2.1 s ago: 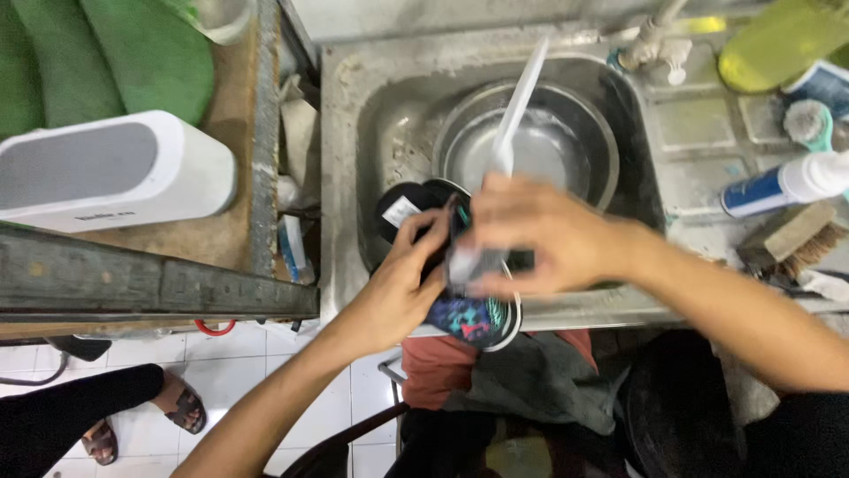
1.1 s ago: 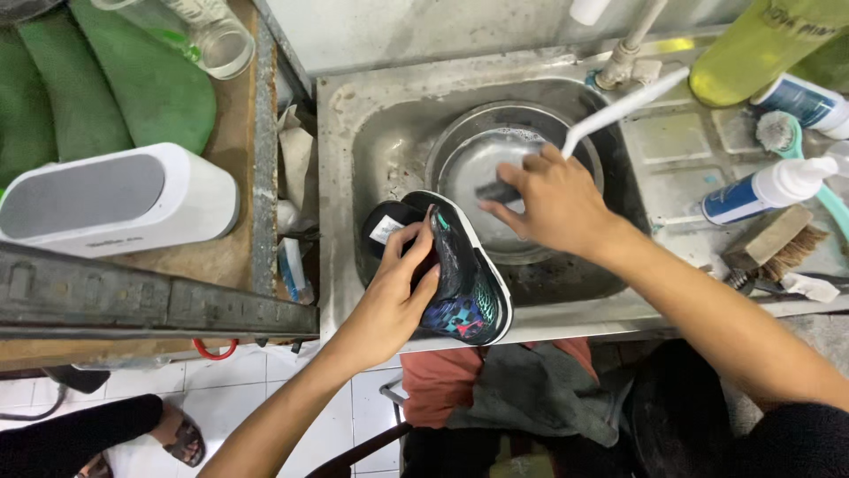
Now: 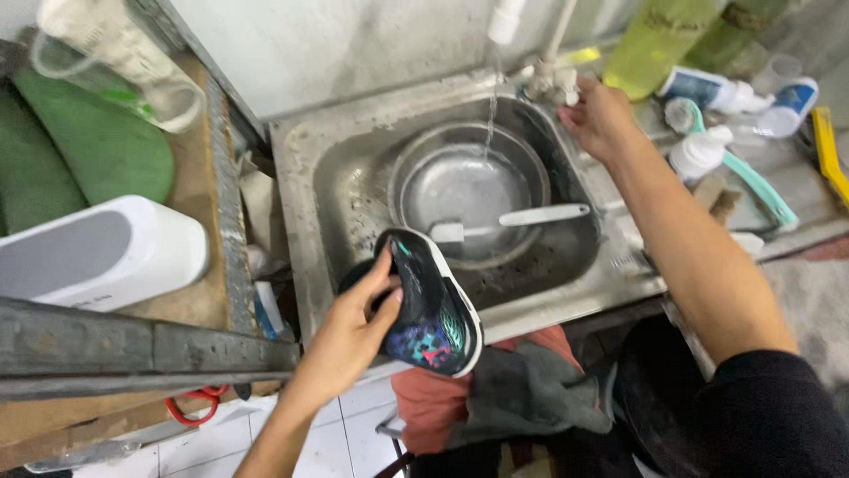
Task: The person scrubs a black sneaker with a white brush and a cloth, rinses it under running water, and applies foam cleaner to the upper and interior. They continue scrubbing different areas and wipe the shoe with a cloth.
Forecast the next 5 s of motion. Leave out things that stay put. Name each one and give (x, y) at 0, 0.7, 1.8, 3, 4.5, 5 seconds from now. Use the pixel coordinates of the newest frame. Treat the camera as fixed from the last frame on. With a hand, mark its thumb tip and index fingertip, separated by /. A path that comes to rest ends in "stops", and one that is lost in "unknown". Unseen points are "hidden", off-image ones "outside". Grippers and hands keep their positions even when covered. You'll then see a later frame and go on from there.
black sneaker with colorful heel: (419, 303) (428, 299) (411, 341) (420, 322) (400, 295) (402, 296)
white long-handled brush: (507, 220) (507, 220) (507, 220) (507, 220) (469, 144) (498, 172)
gray cloth: (533, 394) (533, 394) (344, 323) (436, 289) (537, 407) (537, 407)
left hand: (401, 302)/(390, 252) (409, 295)/(400, 240) (378, 327)/(394, 286) (439, 356)/(409, 318) (476, 351)/(435, 312) (487, 353)/(444, 311)
right hand: (580, 82)/(576, 94) (611, 47)/(605, 58) (365, 365)/(354, 326) (356, 278)/(402, 278) (457, 142)/(454, 130) (477, 164)/(478, 150)

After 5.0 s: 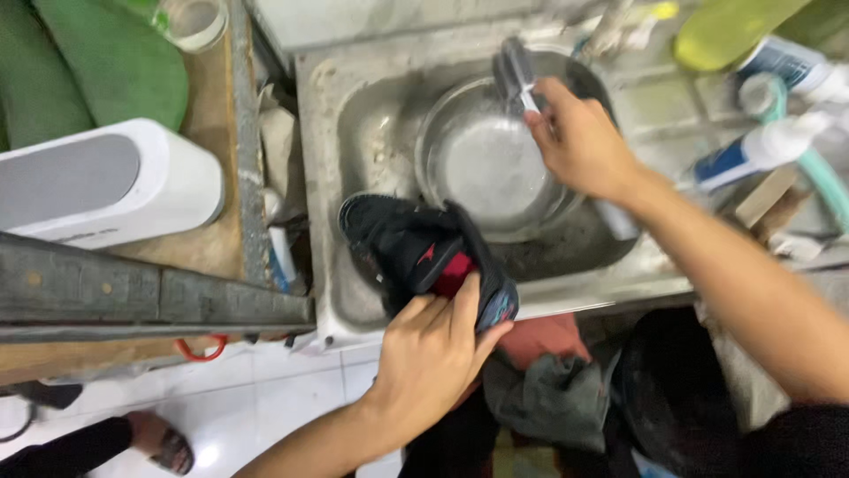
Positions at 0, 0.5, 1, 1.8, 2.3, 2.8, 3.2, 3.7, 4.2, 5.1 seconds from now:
black sneaker with colorful heel: (428, 259) (432, 249) (437, 244) (440, 241) (437, 240) (441, 246) (454, 248) (460, 248) (462, 257) (419, 240)
white long-handled brush: (557, 133) (586, 155) (535, 177) (532, 169) (529, 174) (534, 175) (555, 145) (603, 108) (535, 172) (535, 172)
gray cloth: (553, 398) (553, 398) (553, 398) (553, 398) (553, 398) (553, 398) (553, 398) (553, 398) (553, 398) (451, 316)
left hand: (513, 331)/(473, 282) (508, 313)/(470, 270) (505, 314)/(485, 262) (498, 313)/(484, 256) (501, 305)/(484, 256) (518, 315)/(486, 292) (526, 309)/(485, 288) (523, 318)/(488, 279) (513, 326)/(477, 282) (457, 329)/(451, 320)
right hand: (529, 121)/(532, 105) (556, 299)/(525, 225) (504, 327)/(491, 284) (509, 325)/(492, 283) (506, 331)/(491, 292) (508, 330)/(493, 292) (512, 276)/(510, 252) (516, 206)/(543, 179) (549, 265)/(563, 239) (422, 300)/(420, 278)

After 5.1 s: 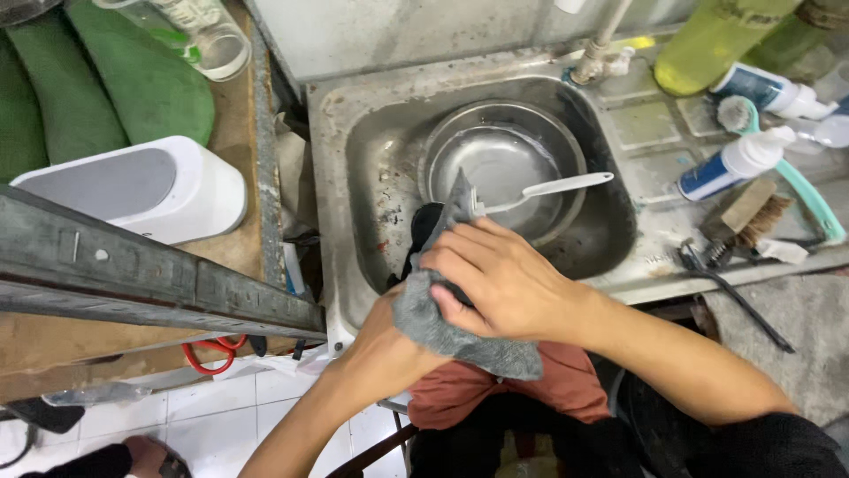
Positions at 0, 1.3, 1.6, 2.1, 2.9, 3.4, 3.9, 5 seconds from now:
black sneaker with colorful heel: (424, 246) (457, 292) (458, 289) (475, 267) (481, 249) (485, 242) (488, 252) (487, 286)
gray cloth: (458, 312) (462, 276) (475, 229) (542, 416) stops
left hand: (463, 328)/(457, 320) (472, 341)/(398, 236) (485, 341)/(429, 237) (455, 289)/(474, 251) (488, 278)/(502, 266) (515, 294)/(526, 282) (510, 310)/(504, 297) (454, 224)/(479, 210)
right hand: (431, 293)/(428, 275) (412, 279)/(451, 267) (464, 152)/(485, 204) (557, 371)/(542, 352) (517, 310)/(525, 303) (523, 316)/(547, 302) (536, 255)/(509, 212) (532, 253)/(530, 247)

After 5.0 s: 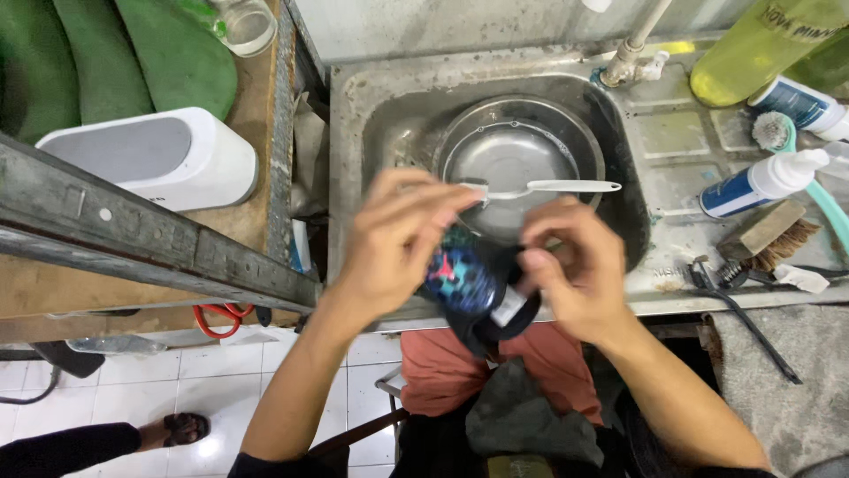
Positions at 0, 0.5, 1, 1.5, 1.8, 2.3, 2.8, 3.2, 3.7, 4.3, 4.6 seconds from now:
black sneaker with colorful heel: (478, 281) (470, 257) (473, 252) (457, 249) (462, 253) (463, 250) (463, 246) (469, 248) (475, 244) (460, 266) (466, 263)
white long-handled brush: (533, 187) (533, 187) (528, 192) (588, 180) (582, 177) (635, 142) (582, 141) (558, 115) (573, 112) (563, 146) (584, 127)
left hand: (451, 216)/(478, 205) (497, 274)/(476, 227) (453, 239)/(475, 213) (434, 222)/(430, 230) (440, 228)/(438, 235) (436, 226)/(435, 239) (442, 225)/(441, 239) (454, 224)/(455, 235) (455, 219)/(454, 234) (447, 229)/(457, 233) (498, 299)/(472, 240)
right hand: (526, 253)/(526, 247) (498, 273)/(493, 258) (531, 200)/(522, 192) (583, 203)/(582, 209) (582, 191)/(572, 186) (627, 110)/(653, 103) (521, 259)/(520, 197) (487, 248)/(493, 212) (485, 244)/(497, 208) (497, 290)/(486, 263) (503, 257)/(506, 220)

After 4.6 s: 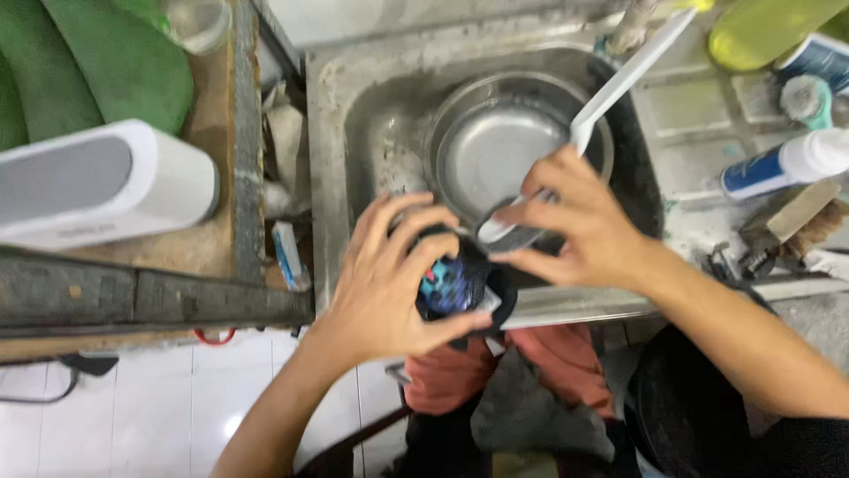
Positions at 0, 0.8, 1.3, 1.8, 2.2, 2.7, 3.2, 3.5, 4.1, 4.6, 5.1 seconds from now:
black sneaker with colorful heel: (454, 283) (472, 248) (470, 235) (440, 255) (443, 271) (463, 295) (417, 266) (433, 272) (462, 276) (446, 278) (419, 301)
white long-handled brush: (580, 141) (556, 192) (542, 196) (615, 104) (531, 177) stops
gray cloth: (531, 414) (531, 414) (531, 414) (531, 414) (531, 414) (580, 350) (420, 254) (439, 257) (461, 288) (531, 410) (555, 408)
left hand: (491, 322)/(459, 256) (474, 258)/(490, 208) (455, 239)/(471, 191) (419, 248)/(434, 194) (421, 264)/(433, 209) (448, 289)/(455, 230) (378, 282)/(394, 218) (405, 294)/(419, 227) (436, 304)/(441, 236) (424, 265)/(432, 225) (402, 340)/(416, 286)
right hand: (496, 271)/(499, 228) (497, 325)/(490, 299) (484, 325)/(474, 299) (522, 192)/(537, 173) (558, 333)/(558, 312) (609, 390)/(631, 359) (401, 315)/(413, 281) (433, 305)/(443, 281) (457, 317)/(464, 278) (539, 456)/(522, 402) (772, 153)/outside

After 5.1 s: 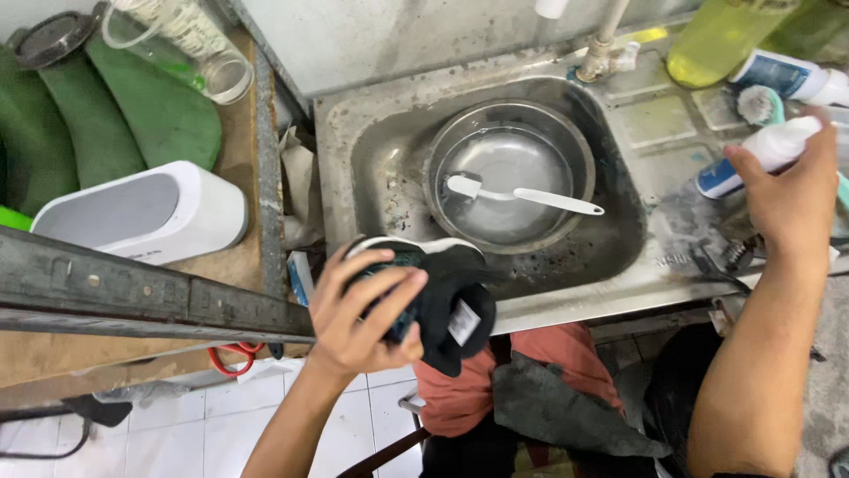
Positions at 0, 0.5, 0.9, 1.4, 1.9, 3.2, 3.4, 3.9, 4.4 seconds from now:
black sneaker with colorful heel: (424, 295) (427, 293) (438, 294) (432, 305) (437, 317) (449, 300) (447, 307) (450, 309) (429, 304)
white long-handled brush: (521, 194) (521, 194) (521, 194) (521, 194) (525, 196) (581, 169) (592, 178) (608, 174) (641, 148)
blue and white foam pump bottle: (756, 157) (515, 318) (534, 272) (750, 147) stops
left hand: (413, 330)/(421, 283) (442, 338)/(439, 302) (448, 340)/(441, 297) (420, 346)/(415, 312) (450, 416)/(440, 363) (482, 402)/(436, 301) (407, 346)/(463, 292) (414, 363)/(476, 346) (380, 272)/(400, 270)
right hand: (731, 156)/(801, 115) (504, 337)/(478, 299) (528, 303)/(510, 252) (725, 134)/(828, 90) (505, 208)/(470, 191) (566, 164)/(562, 141) (562, 174)/(552, 152) (589, 161)/(588, 140) (628, 134)/(628, 113)

